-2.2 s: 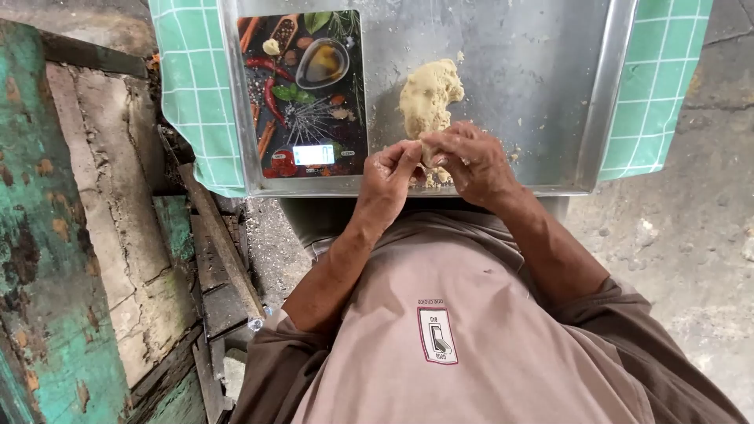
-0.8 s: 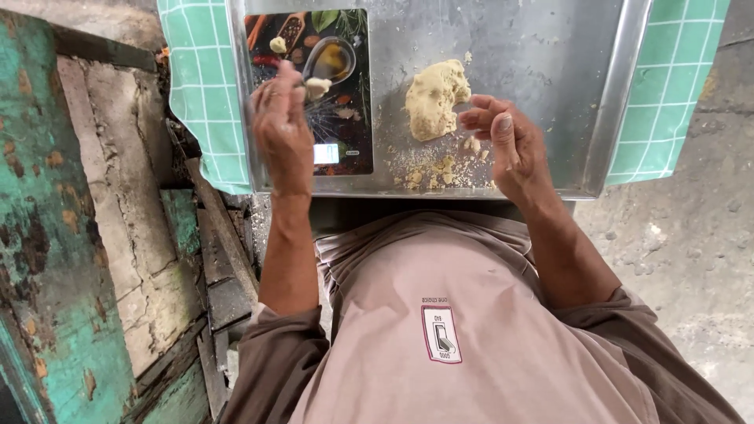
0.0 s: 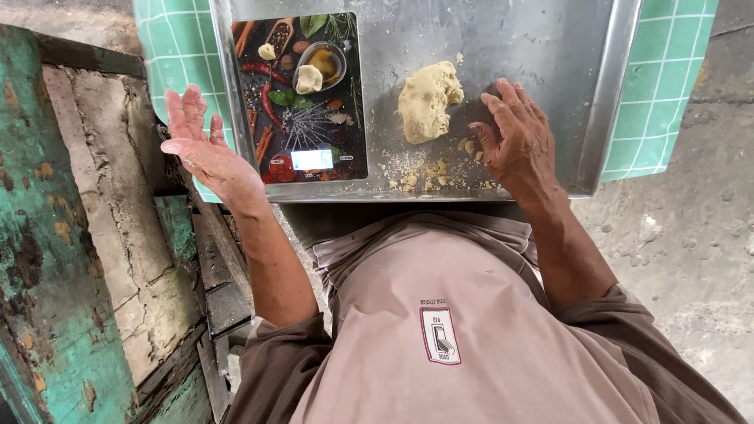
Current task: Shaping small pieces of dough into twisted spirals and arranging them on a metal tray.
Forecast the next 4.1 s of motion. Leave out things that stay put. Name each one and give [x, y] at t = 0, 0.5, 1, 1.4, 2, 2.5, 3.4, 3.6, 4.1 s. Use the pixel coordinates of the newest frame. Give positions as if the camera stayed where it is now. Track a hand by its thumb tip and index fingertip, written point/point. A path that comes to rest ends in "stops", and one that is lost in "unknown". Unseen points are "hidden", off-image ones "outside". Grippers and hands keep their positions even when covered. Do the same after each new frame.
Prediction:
small piece of pale dough: [309, 79] [309, 79] [312, 75] [425, 150] [448, 146] [456, 136] [457, 141] [463, 146] [456, 138]
left hand: [162, 147]/[168, 93] [170, 148]/[176, 92] [311, 77]/[308, 64] [423, 164]/[425, 154] [444, 147]/[440, 136] [446, 139]/[447, 123] [446, 140]/[447, 127] [451, 143]/[454, 147] [446, 140]/[443, 126]
right hand: [472, 125]/[484, 97] [472, 124]/[481, 98] [456, 131]/[462, 104] [430, 155]/[425, 140] [446, 151]/[447, 133] [454, 146]/[457, 129] [451, 152]/[458, 133] [460, 146]/[457, 142] [455, 145]/[455, 132]

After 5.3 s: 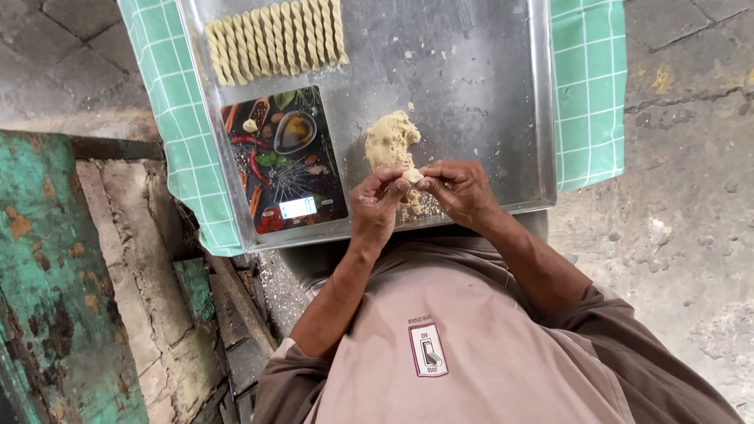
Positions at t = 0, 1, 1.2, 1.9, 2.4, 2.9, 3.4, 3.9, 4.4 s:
small piece of pale dough: [412, 175] [417, 180] [424, 187] [415, 178] [427, 181] [418, 177] stops
left hand: [407, 181]/[404, 173] [413, 183]/[415, 183] [409, 184]/[423, 189] [410, 179]/[411, 173] [416, 184]/[419, 160] [408, 175]/[414, 184] [412, 178]/[414, 168] [412, 179]/[421, 166] [415, 174]/[419, 164]
right hand: [420, 180]/[421, 174] [422, 185]/[424, 153] [426, 192]/[422, 173] [415, 190]/[419, 184] [424, 183]/[433, 165] [418, 174]/[414, 177] [418, 178]/[415, 174] [427, 179]/[433, 166] [417, 180]/[421, 175]

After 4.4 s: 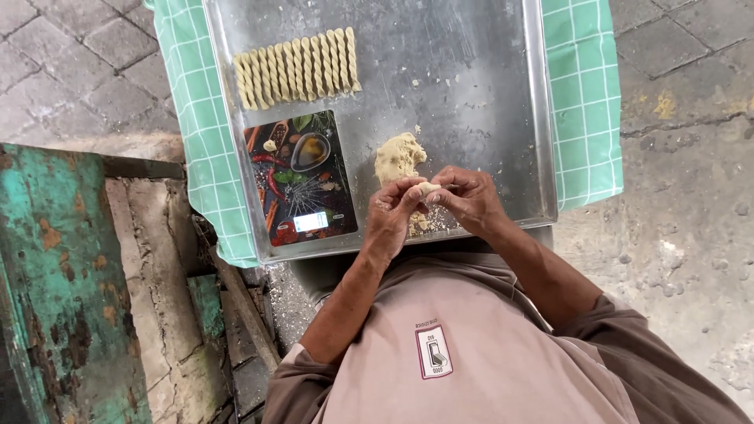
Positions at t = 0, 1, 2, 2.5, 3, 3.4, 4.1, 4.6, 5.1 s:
small piece of pale dough: [426, 190] [441, 164] [436, 168] [434, 172] [433, 177] [429, 175] [432, 178] [438, 177] [449, 134]
left hand: [420, 187]/[425, 179] [435, 172]/[433, 167] [441, 176]/[442, 168] [432, 179]/[425, 172] [426, 177]/[423, 171] [422, 174]/[423, 167] [423, 173]/[429, 170] [432, 177]/[433, 173] [419, 222]/[420, 210]
right hand: [423, 194]/[426, 189] [444, 164]/[449, 149] [432, 170]/[432, 155] [430, 172]/[431, 164] [433, 170]/[429, 174] [424, 183]/[423, 169] [436, 177]/[437, 168] [430, 182]/[434, 170] [462, 156]/[461, 134]

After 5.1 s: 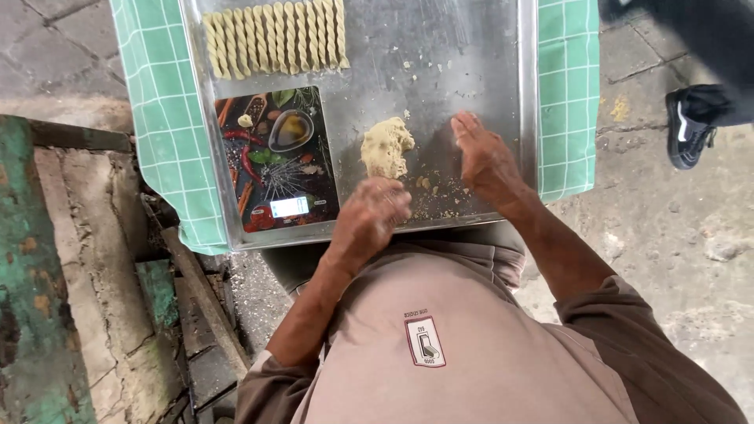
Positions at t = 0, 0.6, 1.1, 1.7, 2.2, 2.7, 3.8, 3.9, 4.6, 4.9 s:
small piece of pale dough: [444, 123] [458, 72] [455, 68] [453, 65] [462, 135] [444, 64] [423, 62] [424, 62] [429, 59] [431, 58]
left hand: [407, 212]/[410, 200] [422, 239]/[419, 206] [424, 239]/[418, 204] [423, 241]/[417, 210] [426, 244]/[417, 215] [425, 244]/[418, 211] [424, 243]/[418, 203] stops
right hand: [453, 147]/[453, 124] outside [433, 176]/[444, 134] [415, 6]/outside [437, 142]/[449, 105] [401, 22]/outside [388, 40]/outside [397, 77]/[411, 23] unknown

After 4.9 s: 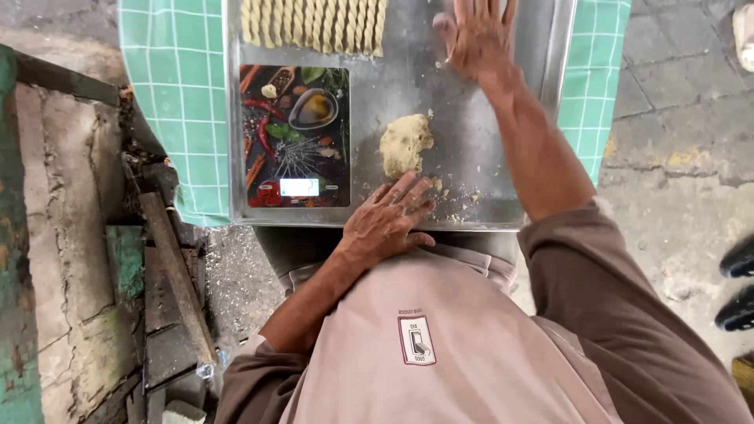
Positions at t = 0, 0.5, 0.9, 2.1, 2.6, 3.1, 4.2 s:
small piece of pale dough: [464, 65] [476, 111] [475, 49] [478, 113] [477, 96] [477, 80] [481, 69]
right hand: [438, 23]/outside [455, 119]/[467, 85] outside [452, 79]/[467, 38] [441, 89]/[452, 37] [439, 43]/outside [459, 11]/[432, 22]

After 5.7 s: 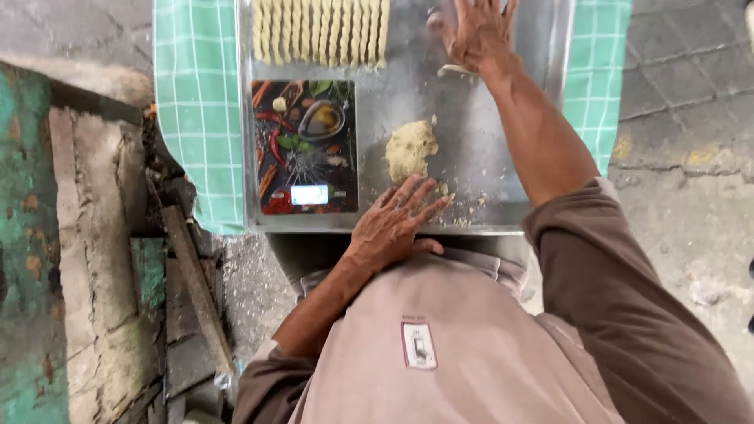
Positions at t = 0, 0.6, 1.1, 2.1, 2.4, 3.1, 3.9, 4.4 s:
small piece of pale dough: hidden [479, 124] [493, 57] [487, 96] [486, 104] [487, 87] [489, 90] [486, 120]

